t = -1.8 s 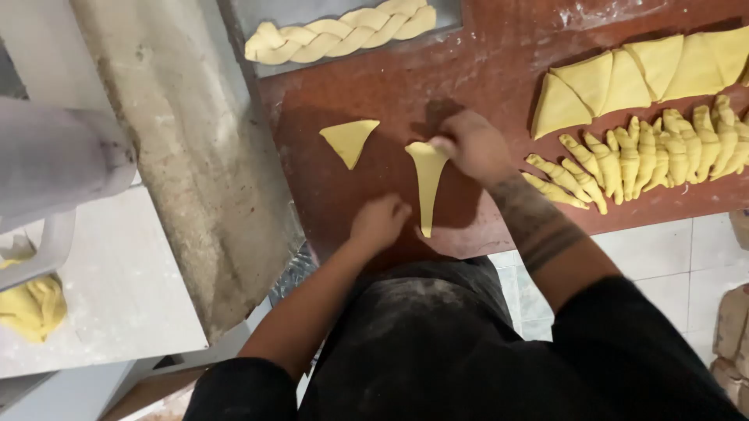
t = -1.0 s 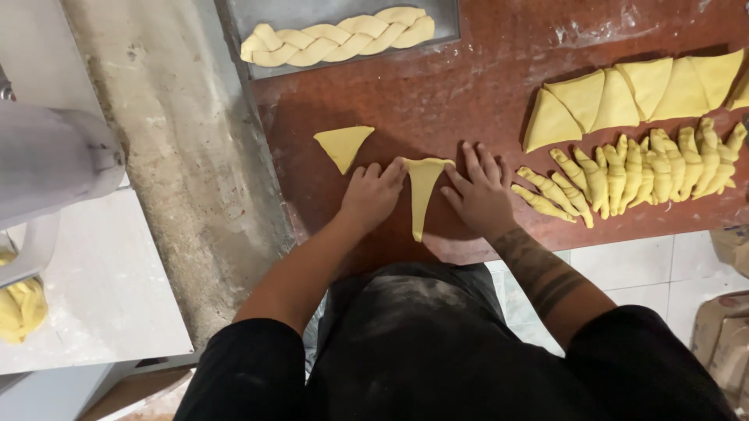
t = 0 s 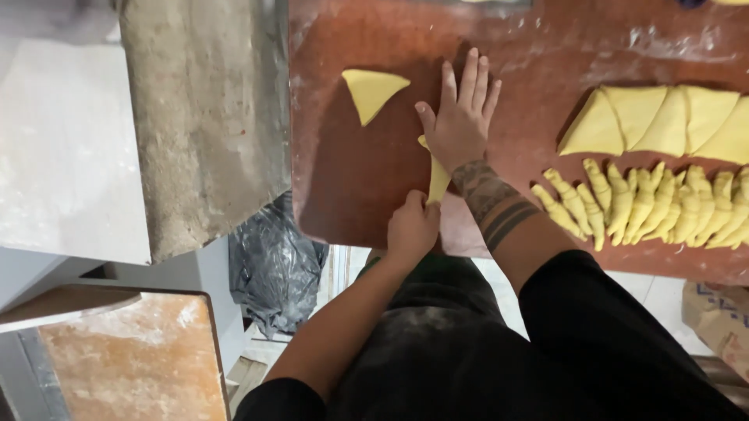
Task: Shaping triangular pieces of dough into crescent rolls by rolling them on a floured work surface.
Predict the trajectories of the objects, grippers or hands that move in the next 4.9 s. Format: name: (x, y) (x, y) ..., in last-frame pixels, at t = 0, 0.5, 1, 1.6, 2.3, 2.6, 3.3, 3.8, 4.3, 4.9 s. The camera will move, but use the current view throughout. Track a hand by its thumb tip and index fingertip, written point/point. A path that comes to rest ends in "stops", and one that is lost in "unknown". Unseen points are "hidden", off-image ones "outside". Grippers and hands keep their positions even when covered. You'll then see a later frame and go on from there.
yellow dough piece: (438, 171) (389, 210) (439, 172) (433, 178) (383, 206) (368, 229) (427, 166) (385, 185) (397, 221) (485, 118)
left hand: (433, 204)/(428, 208) (404, 249)/(408, 260) (421, 221)/(422, 221) (422, 209)/(430, 215) (405, 227)/(413, 233) (400, 233)/(405, 237) (435, 174)/(439, 178) (409, 208)/(413, 221) (341, 255)/(344, 250) (359, 165)/(354, 156)
right hand: (416, 101)/(447, 61) (391, 185)/(432, 147) (471, 146)/(475, 144) (434, 103)/(471, 66) (415, 153)/(449, 119) (378, 192)/(412, 155) (442, 162)/(459, 140) (395, 157)/(430, 121) (428, 189)/(453, 164) (476, 105)/(491, 89)

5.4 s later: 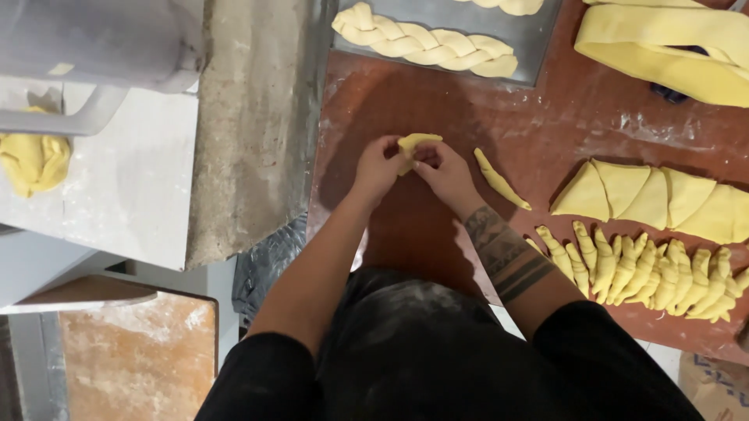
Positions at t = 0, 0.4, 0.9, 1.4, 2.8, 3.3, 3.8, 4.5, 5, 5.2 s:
yellow dough piece: (415, 145) (430, 152) (492, 168) (433, 207) (429, 191) (428, 196) (426, 193) (408, 230) (410, 222) (411, 217)
yellow dough piece: (408, 149) (421, 162) (395, 141) stops
left hand: (409, 153)/(403, 140) (423, 155)/(422, 148) (373, 123)/(374, 118) (434, 216)/(427, 220) (418, 166)/(421, 157) (412, 178)/(415, 174) (407, 230)/(397, 213) (401, 264)/(404, 271) (396, 268)/(397, 263) (394, 269)/(397, 264)
right hand: (413, 164)/(418, 148) (423, 162)/(429, 151) (506, 168)/(502, 151) (430, 185)/(434, 192) (454, 180)/(460, 172) (455, 198)/(456, 185) (472, 174)/(474, 168) (389, 167)/(419, 136) (410, 216)/(428, 192) (423, 207)/(427, 196)

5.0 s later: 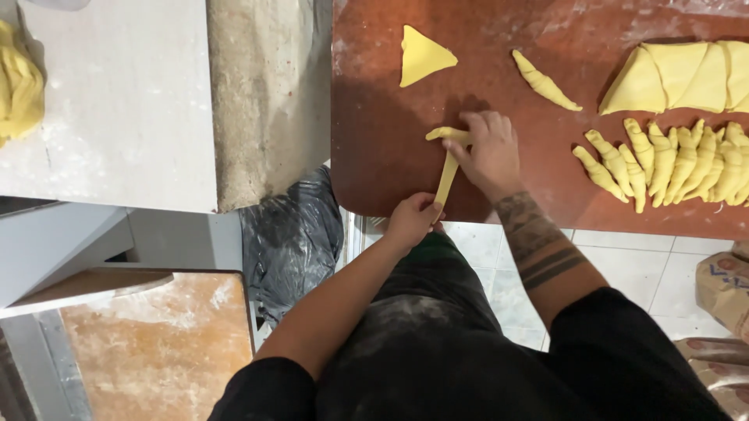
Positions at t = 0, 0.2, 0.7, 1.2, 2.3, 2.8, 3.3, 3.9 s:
yellow dough piece: (452, 147) (452, 142) (466, 112) (446, 158) (431, 165) (451, 123) (440, 175) (430, 182)
left hand: (441, 203)/(438, 201) (439, 205)/(439, 202) (443, 175)/(447, 185) (431, 194)/(436, 197) (430, 201)/(427, 199) (443, 161)/(449, 169) (381, 239)/(378, 237) (387, 200)/(386, 194)
right hand: (446, 145)/(463, 116) (458, 135)/(462, 121) (472, 37)/(502, 4) (425, 99)/(462, 49) (441, 177)/(447, 159) (453, 75)/(477, 50) (394, 198)/(426, 156) (436, 188)/(441, 175)

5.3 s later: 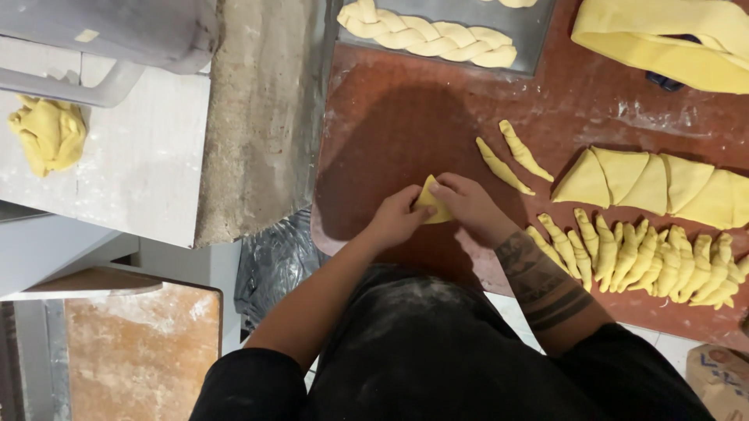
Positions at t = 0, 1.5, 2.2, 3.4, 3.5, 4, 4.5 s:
yellow dough piece: (432, 202) (416, 179) (419, 181) (416, 177) (415, 178) (405, 231) (408, 213)
left hand: (433, 211)/(427, 202) (391, 213)/(386, 210) (402, 162)/(399, 162) (411, 219)/(399, 211) (408, 227)/(406, 227) (404, 254)/(404, 263) (399, 263)/(407, 271)
right hand: (430, 187)/(426, 190) (429, 142)/(435, 132) (448, 165)/(444, 161) (409, 125)/(421, 101) (397, 113)/(411, 91) (371, 184)/(397, 143) (411, 212)/(417, 194)

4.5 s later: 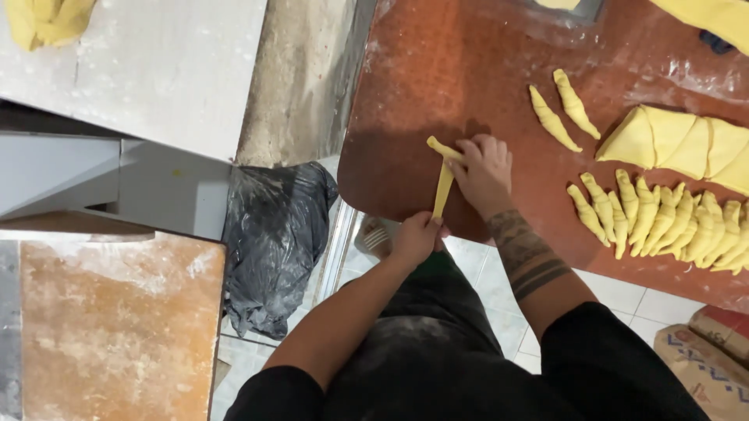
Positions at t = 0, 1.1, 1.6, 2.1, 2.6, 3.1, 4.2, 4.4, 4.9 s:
yellow dough piece: (448, 163) (466, 110) (438, 145) (432, 169) (427, 202) (454, 183) (577, 66) stops
yellow dough piece: (628, 140) (628, 140) (628, 140) (628, 140) (628, 140) (628, 140) (611, 168) (576, 161) (547, 160)
yellow dough piece: hidden hidden hidden hidden hidden hidden (584, 178) (548, 170) (516, 170)
left hand: (437, 216)/(442, 227) (453, 160)/(461, 176) (435, 189)/(447, 201) (398, 245)/(401, 244) (342, 267)/(342, 265) (356, 239)/(351, 235) (559, 167)/(531, 156) (591, 142)/(572, 134) (548, 144)/(547, 137)
right hand: (450, 163)/(460, 142) (453, 40)/(478, 3) (427, 111)/(461, 72) (430, 124)/(461, 90) (441, 201)/(467, 167) (466, 189)/(468, 178) (630, 172)/(628, 149) (587, 165)/(584, 148) (541, 160)/(548, 157)

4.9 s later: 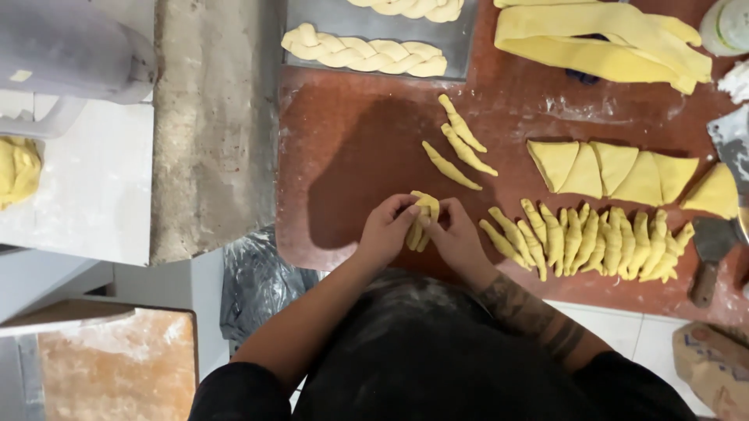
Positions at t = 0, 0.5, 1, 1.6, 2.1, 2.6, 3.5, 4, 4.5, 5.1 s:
yellow dough piece: (426, 218) (424, 213) (394, 222) (376, 244) (393, 208) (377, 201) (388, 197) (388, 198) (389, 192) (368, 222)
yellow dough piece: (417, 222) (359, 143) stops
left hand: (417, 207)/(420, 199) (336, 130)/(330, 122) (380, 218)/(383, 214) (366, 253)/(359, 259) (353, 245)/(353, 262) (351, 261)/(351, 277) (379, 164)/(379, 168) (371, 181)/(379, 176) (367, 220)/(358, 201) (358, 250)/(361, 258)
right hand: (419, 219)/(431, 212) (440, 207)/(442, 197) (410, 208)/(405, 211) (395, 209)/(400, 225) (406, 162)/(417, 178) (366, 162)/(387, 165) (412, 188)/(419, 182) (415, 195)/(415, 182) (432, 176)/(435, 166) (352, 169)/(388, 139)

